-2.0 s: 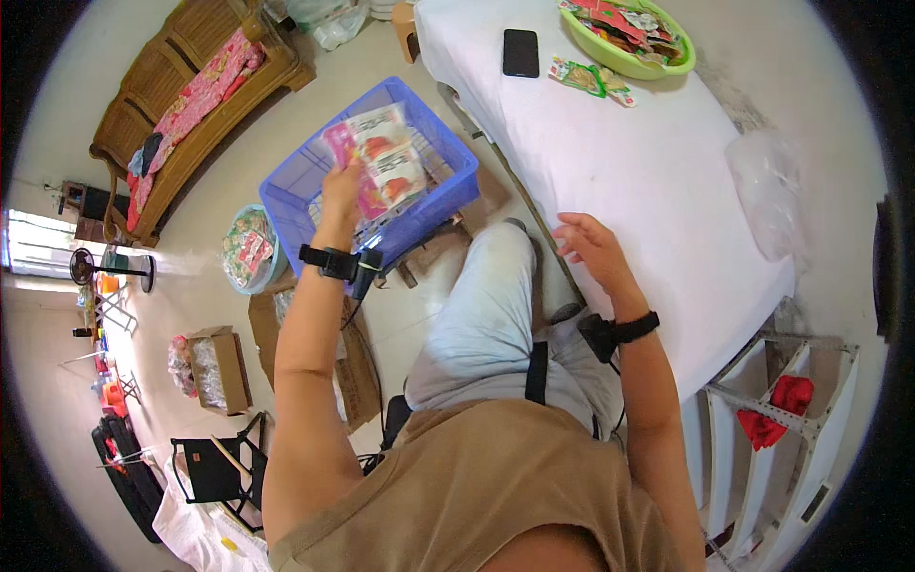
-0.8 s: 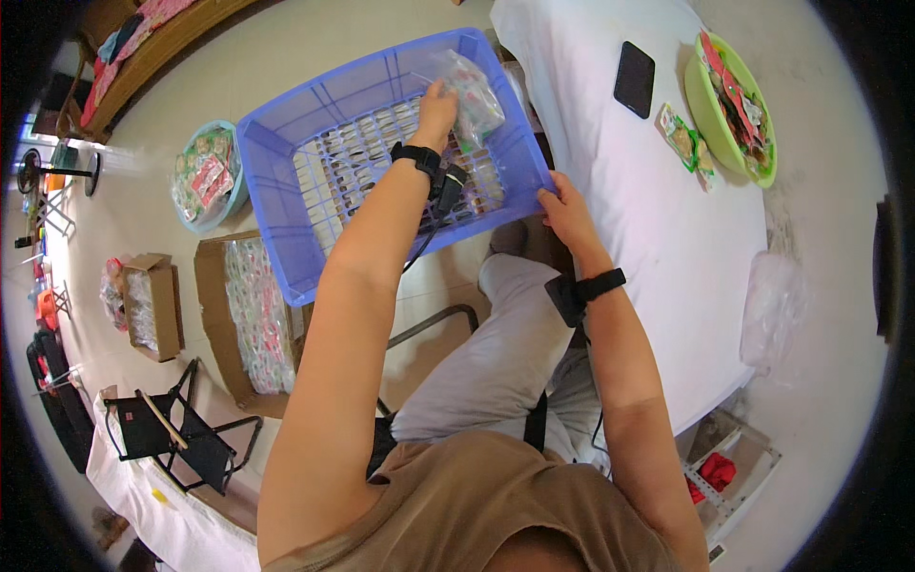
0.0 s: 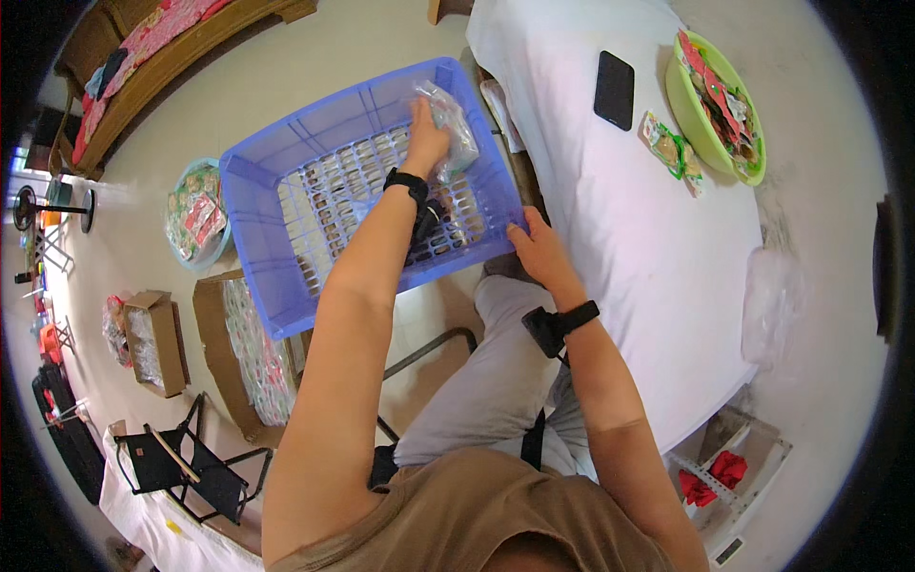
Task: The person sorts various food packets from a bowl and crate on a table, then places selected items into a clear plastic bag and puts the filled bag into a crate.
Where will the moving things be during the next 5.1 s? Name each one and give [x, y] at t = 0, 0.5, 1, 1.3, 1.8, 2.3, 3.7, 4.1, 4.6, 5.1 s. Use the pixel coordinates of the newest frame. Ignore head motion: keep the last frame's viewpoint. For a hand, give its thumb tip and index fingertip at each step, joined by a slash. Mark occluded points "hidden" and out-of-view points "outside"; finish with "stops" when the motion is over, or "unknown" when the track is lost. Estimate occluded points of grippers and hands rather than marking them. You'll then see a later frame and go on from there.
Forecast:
left hand: [448, 122]/[425, 93] [443, 133]/[424, 105] [497, 159]/[494, 136] [626, 311]/[630, 290] [654, 316]/[665, 305] [633, 233]/[643, 209] unknown
right hand: [511, 228]/[516, 221] [519, 234]/[524, 217] [610, 304]/[613, 287] [661, 341]/[667, 327] [654, 375]/[672, 359] [704, 339]/[708, 324] [731, 157]/[732, 151] [733, 159]/[730, 153] [730, 137]/[733, 132] [732, 114]/[728, 116]

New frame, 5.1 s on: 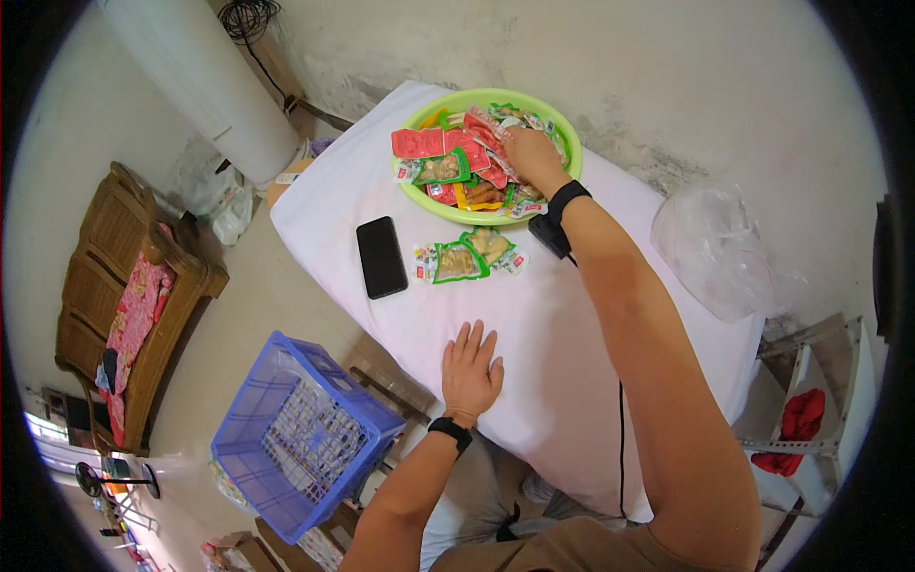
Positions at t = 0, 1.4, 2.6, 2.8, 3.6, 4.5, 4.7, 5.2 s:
white-backed snack packet: hidden hidden [455, 124] [495, 121] [559, 331] stops
green-edged snack packet: hidden hidden hidden hidden [489, 123] [472, 123] [465, 126] [495, 121]
right hand: [502, 141]/[507, 143] [456, 142]/[451, 136] [477, 120]/[479, 119] [524, 114]/[514, 109] [498, 200]/[505, 193] [481, 135]/[479, 105] [476, 141]/[480, 115] [530, 118]/[530, 111]

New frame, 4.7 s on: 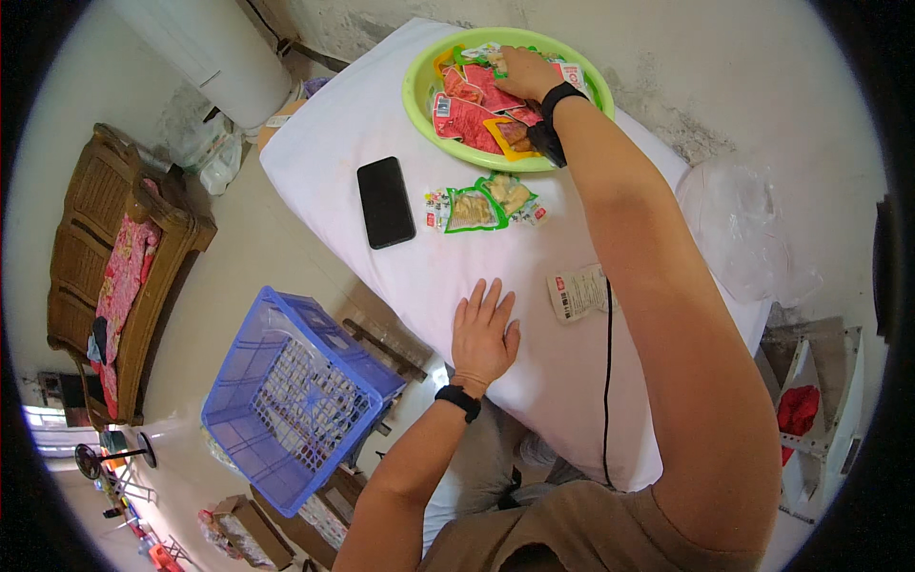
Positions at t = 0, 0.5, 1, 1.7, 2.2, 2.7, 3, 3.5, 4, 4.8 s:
green-edged snack packet: [490, 61] [537, 52] [589, 244] stops
right hand: [497, 81]/[502, 55] [567, 60]/[565, 53] [541, 234]/[528, 201] [560, 123]/[558, 80] [531, 74]/[518, 64] [545, 60]/[540, 49] [531, 114]/[536, 109] [475, 97]/[471, 91] [484, 78]/[487, 76] [495, 69]/[492, 68]

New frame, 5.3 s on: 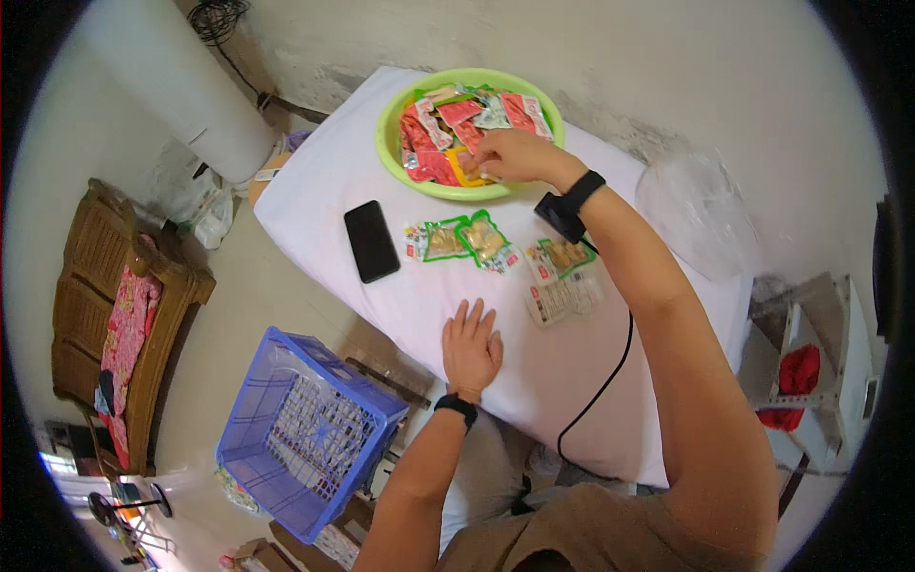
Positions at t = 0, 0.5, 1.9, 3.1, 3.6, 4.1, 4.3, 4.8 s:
white-backed snack packet: hidden hidden [653, 508] [662, 502] [704, 503] [638, 409] [587, 374] [594, 360]
left hand: [494, 337]/[494, 314] [475, 318]/[477, 299] unknown
right hand: [484, 175]/[482, 169] [600, 408]/[591, 395] [616, 506]/[615, 513] [655, 498]/[654, 496] [706, 514]/[705, 508] [660, 403]/[650, 396] [620, 351]/[621, 323] [582, 387]/[602, 351]

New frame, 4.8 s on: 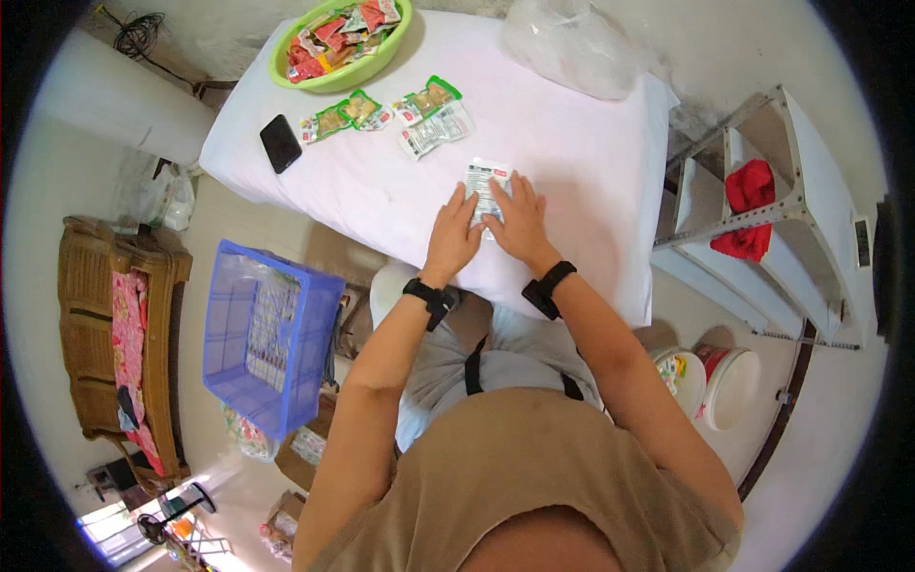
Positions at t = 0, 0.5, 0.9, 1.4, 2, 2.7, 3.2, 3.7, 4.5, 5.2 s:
green-edged snack packet: [426, 100] [434, 97] [404, 116] [394, 118] stops
white-backed snack packet: [488, 190] [480, 171] [455, 143] [454, 130] [463, 129] stops
empty clear plastic bag: hidden hidden hidden hidden [611, 49] [534, 160] [514, 257] [506, 344] [516, 395] [444, 414]
left hand: [480, 226]/[474, 198] [433, 134]/[438, 110] [442, 155]/[426, 142] [426, 157]/[406, 129] [491, 227]/[477, 198] [499, 165]/[509, 159] [483, 251]/[484, 222] [467, 329]/[453, 294] [417, 384]/[428, 340] [327, 389]/[336, 364]
right hand: [485, 220]/[494, 180] [479, 193]/[484, 158] [454, 161]/[450, 125] [454, 139]/[458, 108] [613, 48]/[611, 38] [581, 183]/[591, 148] [540, 215]/[545, 180] [521, 308]/[520, 281] [595, 363]/[569, 344] [515, 384]/[499, 379]

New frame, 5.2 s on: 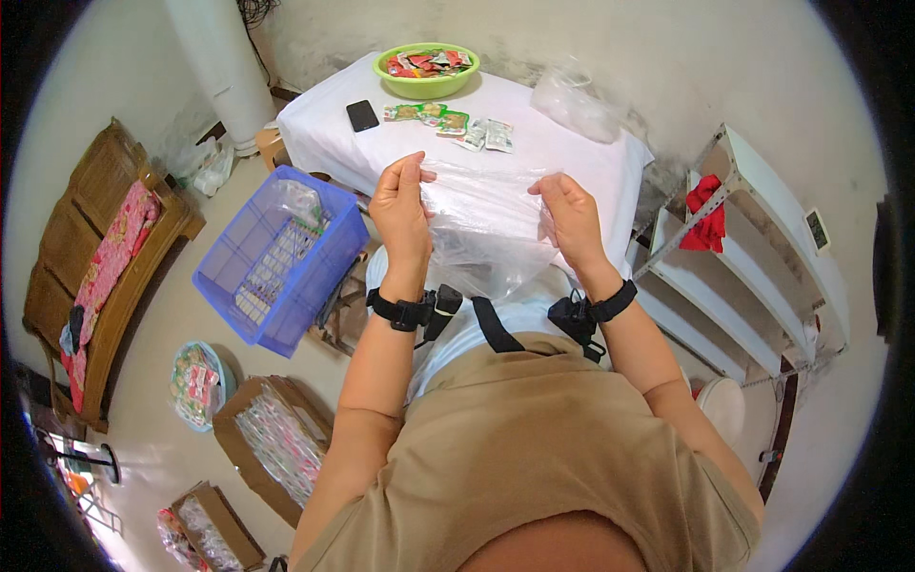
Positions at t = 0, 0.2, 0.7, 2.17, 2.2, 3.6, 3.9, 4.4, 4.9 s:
empty clear plastic bag: [483, 226] [496, 225] [490, 236] [523, 191] [522, 189] [503, 227] [494, 217] [490, 203] [485, 195]
left hand: [409, 161]/[420, 155] [425, 164]/[434, 159] [476, 185]/[483, 188] [454, 208]/[460, 204] [448, 205]/[455, 203] [489, 161]/[489, 149] [466, 147]/[473, 146] [428, 154]/[412, 133] [457, 119]/[462, 119]
right hand: [544, 184]/[531, 195] [553, 172]/[546, 174] [499, 168]/[498, 173] [606, 119]/[591, 122] [609, 119]/[592, 123] [520, 189]/[522, 187] [538, 177]/[543, 182] [523, 168]/[513, 171] [535, 203]/[531, 212]

